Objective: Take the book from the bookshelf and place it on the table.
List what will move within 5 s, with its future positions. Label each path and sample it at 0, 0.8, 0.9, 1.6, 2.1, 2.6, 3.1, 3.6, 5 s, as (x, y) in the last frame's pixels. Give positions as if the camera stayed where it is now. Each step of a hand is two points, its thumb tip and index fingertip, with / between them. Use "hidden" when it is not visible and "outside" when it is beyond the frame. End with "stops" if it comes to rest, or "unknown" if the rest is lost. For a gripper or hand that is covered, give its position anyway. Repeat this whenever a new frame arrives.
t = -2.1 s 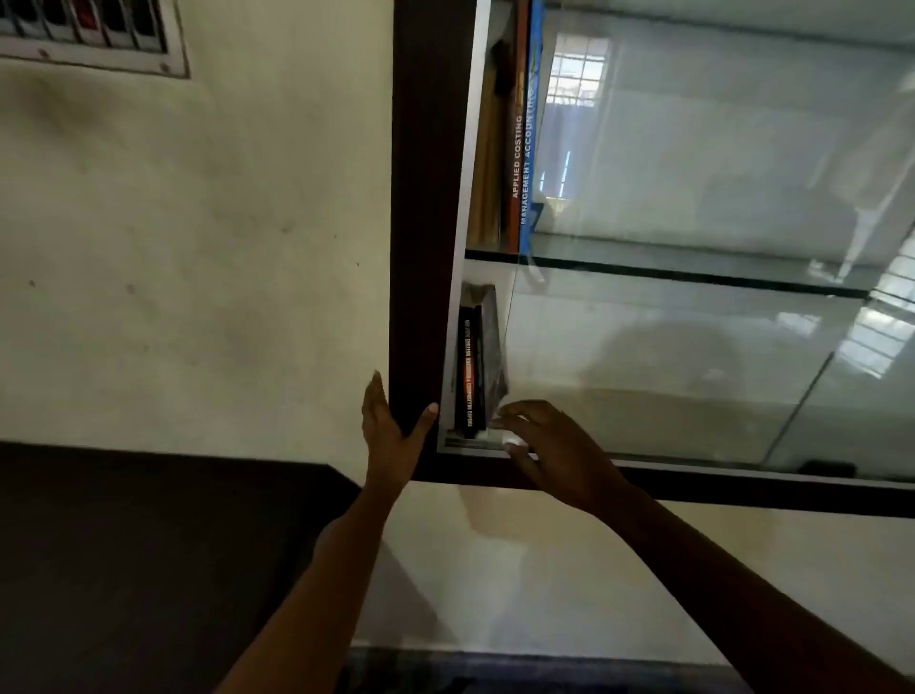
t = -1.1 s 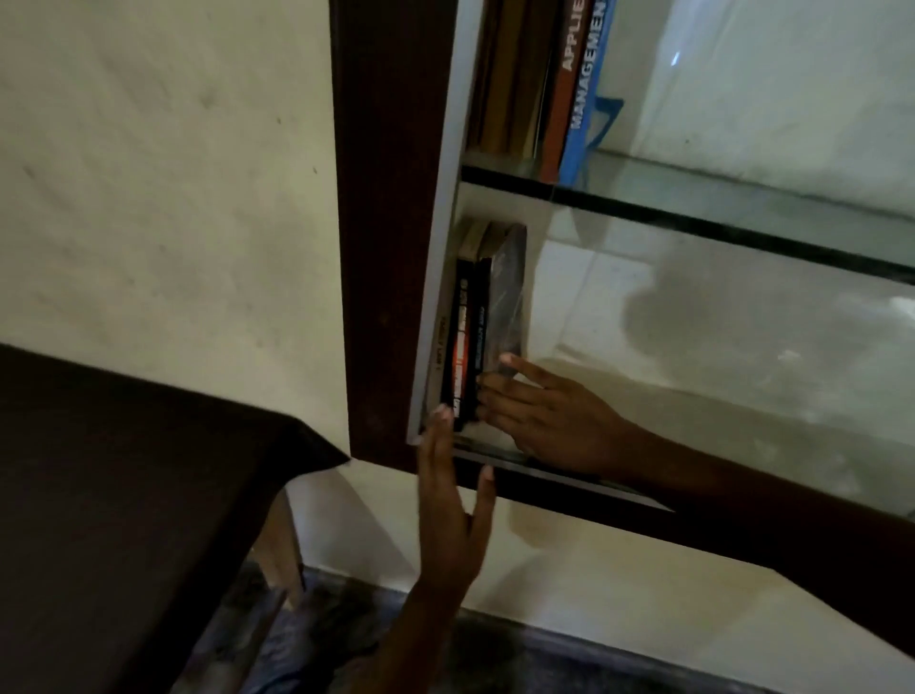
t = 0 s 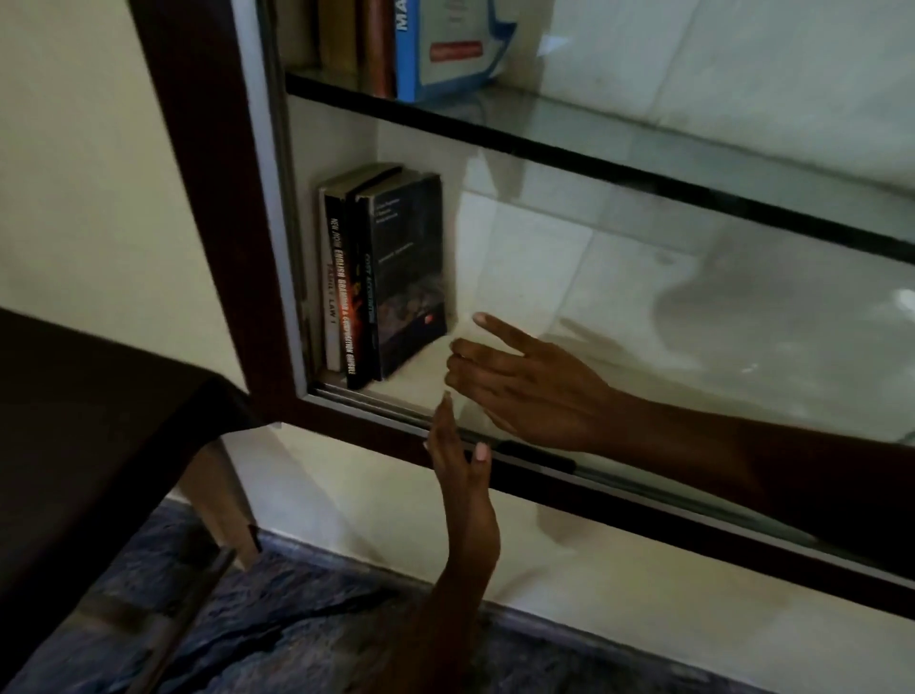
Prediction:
sliding glass door: (701, 272) (677, 400) stops
dark navy textbook: (405, 272) (405, 272) (405, 272) (394, 262) (479, 278) (448, 407) outside outside (27, 386)
black English Grammar book: (346, 286) (346, 286) (346, 286) (340, 282) (380, 256) (311, 375) outside outside outside
left hand: (501, 441)/(463, 393) (344, 413)/(345, 378) (274, 402)/(280, 368) (350, 360)/(327, 308) (386, 313)/(368, 299) (270, 398)/(289, 394) outside outside outside
right hand: (495, 381)/(465, 365) (457, 405)/(446, 388) (408, 389)/(403, 369) (353, 301)/(397, 270) (453, 317)/(487, 295) (444, 415)/(452, 410) outside/(14, 687) outside (9, 396)/(29, 425)

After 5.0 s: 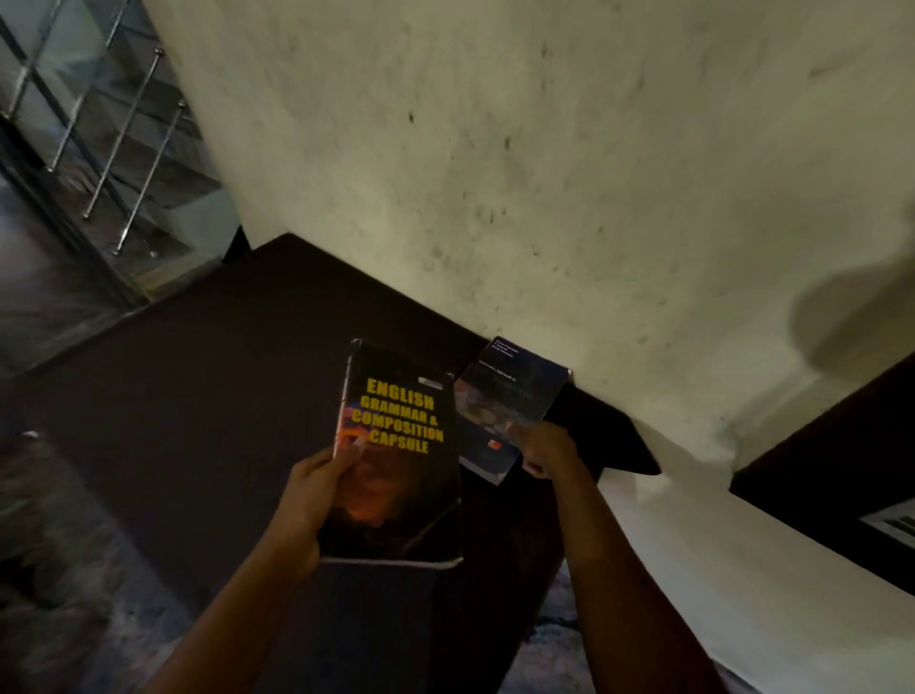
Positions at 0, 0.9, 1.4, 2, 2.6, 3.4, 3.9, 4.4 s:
dark navy textbook: (505, 403) (543, 423) stops
black English Grammar book: (396, 455) (490, 396) stops
left hand: (363, 440)/(374, 444) (442, 416)/(440, 399) (586, 607)/(588, 556) outside outside outside outside unknown
right hand: (504, 415)/(507, 441) (492, 433)/(500, 422) (753, 682)/(751, 647) outside outside outside unknown

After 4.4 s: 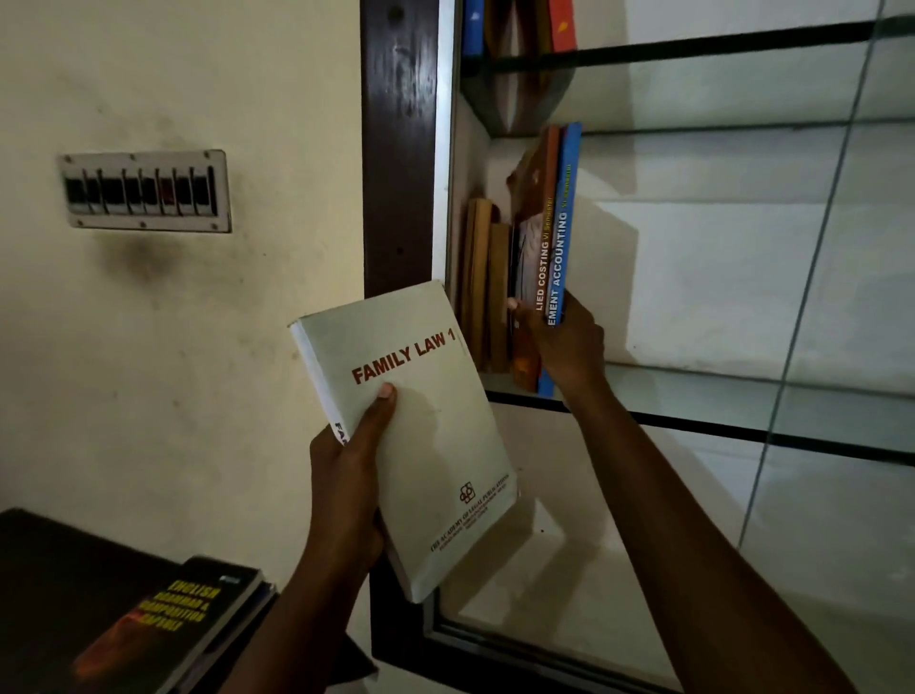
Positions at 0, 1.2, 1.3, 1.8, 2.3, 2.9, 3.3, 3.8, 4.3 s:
white Family Law book: (407, 429) outside outside outside outside outside outside outside (162, 623)
blue Management Accounting book: (563, 250) outside outside (4, 603) outside outside outside outside outside
left hand: (391, 389)/(394, 376) outside outside outside outside outside outside outside (44, 637)/(46, 658)
right hand: (510, 302)/(539, 285) outside outside (72, 670)/(103, 639) (153, 656)/(211, 649) (129, 675)/(163, 681) outside outside (145, 642)/(160, 653)

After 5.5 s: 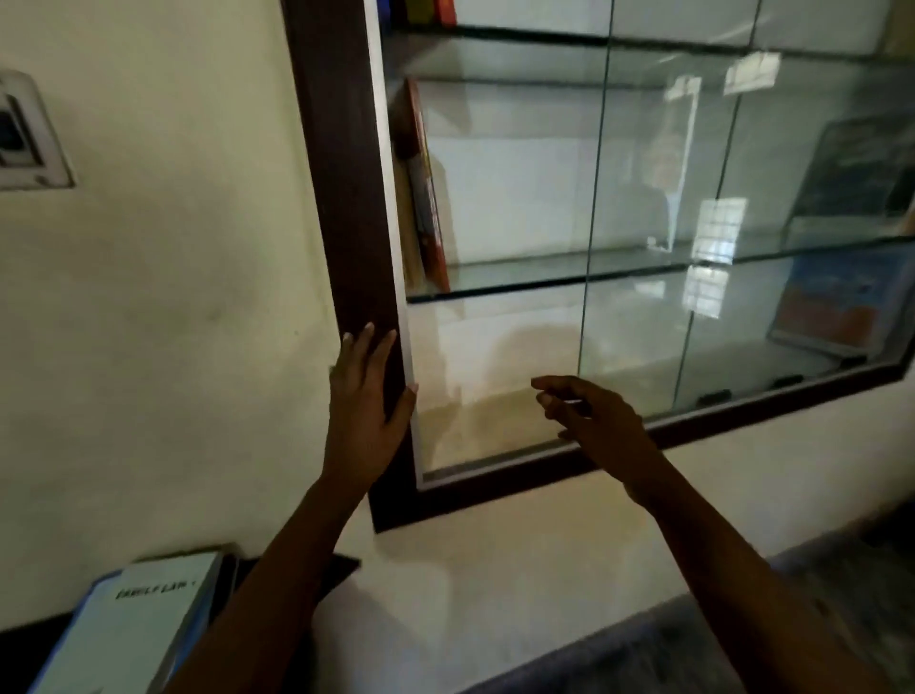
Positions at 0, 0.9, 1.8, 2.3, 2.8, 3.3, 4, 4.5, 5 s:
brown Applied Costing book: (426, 186) (461, 193) (483, 192) (508, 186) (616, 271) (478, 602) (131, 675) outside (62, 668)
blue Robin Sharma paperback: hidden (433, 208) (419, 208) (437, 207) (483, 274) outside outside outside outside
left hand: (412, 381)/(388, 334) (457, 272)/(438, 222) (445, 239)/(409, 198) (457, 219)/(429, 210) (524, 265)/(475, 261) outside outside outside outside
right hand: (540, 395)/(529, 382) (472, 213)/(472, 185) (480, 219)/(481, 191) (503, 207)/(498, 189) (581, 267)/(585, 259) (430, 562)/(410, 555) outside (189, 638)/(222, 639) (156, 667)/(193, 647)

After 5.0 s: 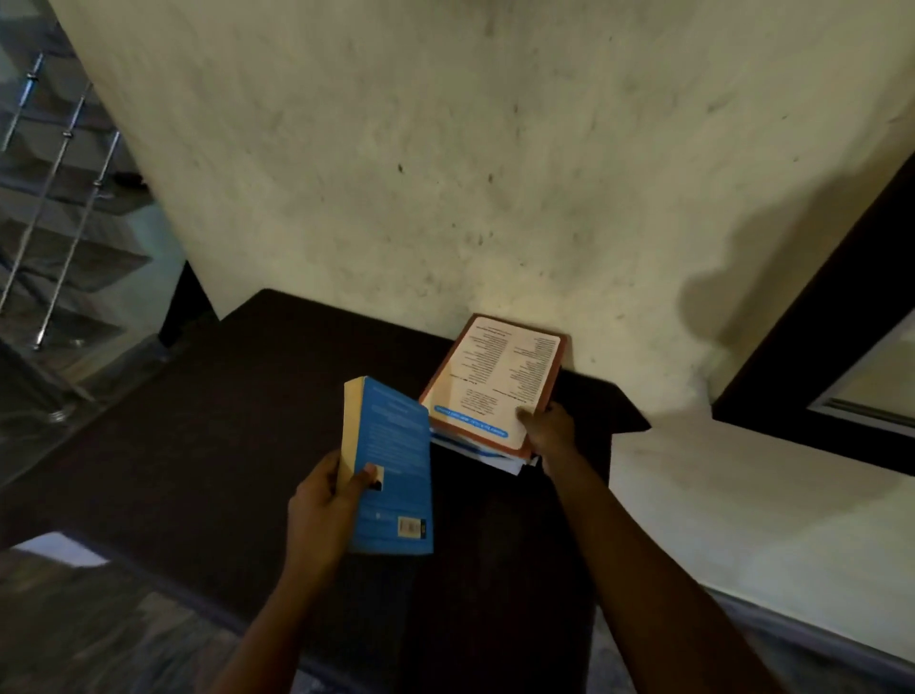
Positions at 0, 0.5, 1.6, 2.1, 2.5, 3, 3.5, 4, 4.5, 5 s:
brown Applied Costing book: (493, 384) (503, 438) stops
blue Robin Sharma paperback: (386, 467) (460, 419) (495, 380) (502, 376) (494, 354) stops
left hand: (371, 465)/(365, 449) (424, 411)/(437, 413) (469, 368)/(477, 372) (478, 374)/(478, 359) (718, 326)/(718, 290) outside outside outside outside outside
right hand: (514, 413)/(531, 413) (498, 420)/(489, 420) (499, 388)/(516, 374) (538, 399)/(539, 395) (884, 362)/(870, 341) outside outside outside outside unknown

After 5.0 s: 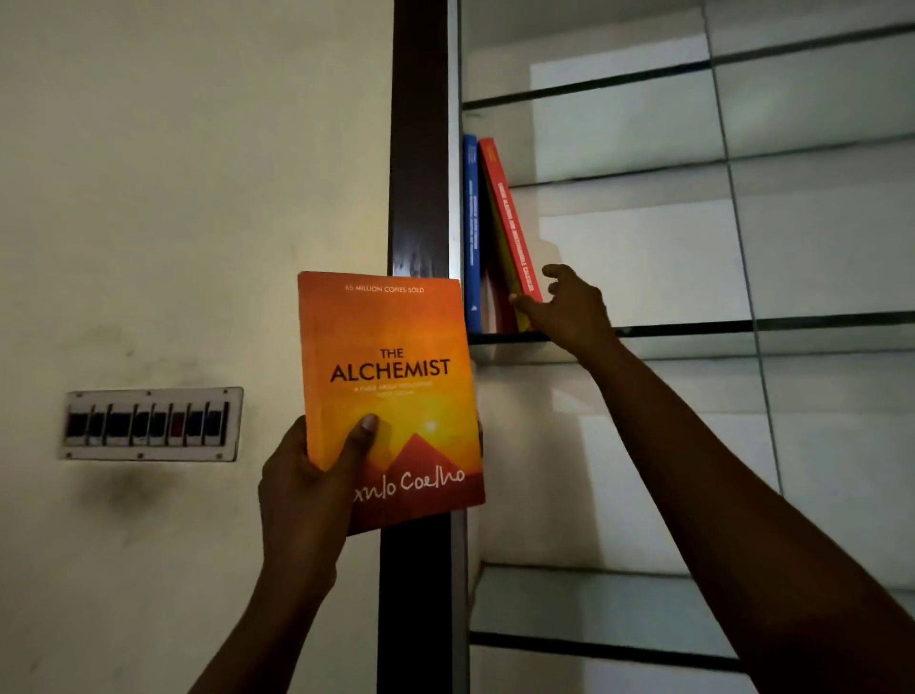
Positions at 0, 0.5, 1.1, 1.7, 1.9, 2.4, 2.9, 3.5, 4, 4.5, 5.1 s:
orange The Alchemist paperback: (390, 398) (380, 379) (241, 369) outside outside outside outside hidden hidden hidden hidden
red and yellow mathematics book: (509, 229) (529, 216) (472, 215) outside outside outside outside outside outside hidden hidden
left hand: (367, 417)/(352, 405) (358, 387)/(342, 380) (233, 397)/(236, 389) outside outside outside outside outside (227, 651)/(254, 586) (422, 396)/(379, 380) (429, 412)/(378, 383)
right hand: (511, 298)/(541, 271) (547, 260)/(557, 244) (539, 288)/(545, 267) outside outside outside outside outside (355, 691)/(350, 660) (517, 300)/(510, 302) (495, 265)/(512, 242)

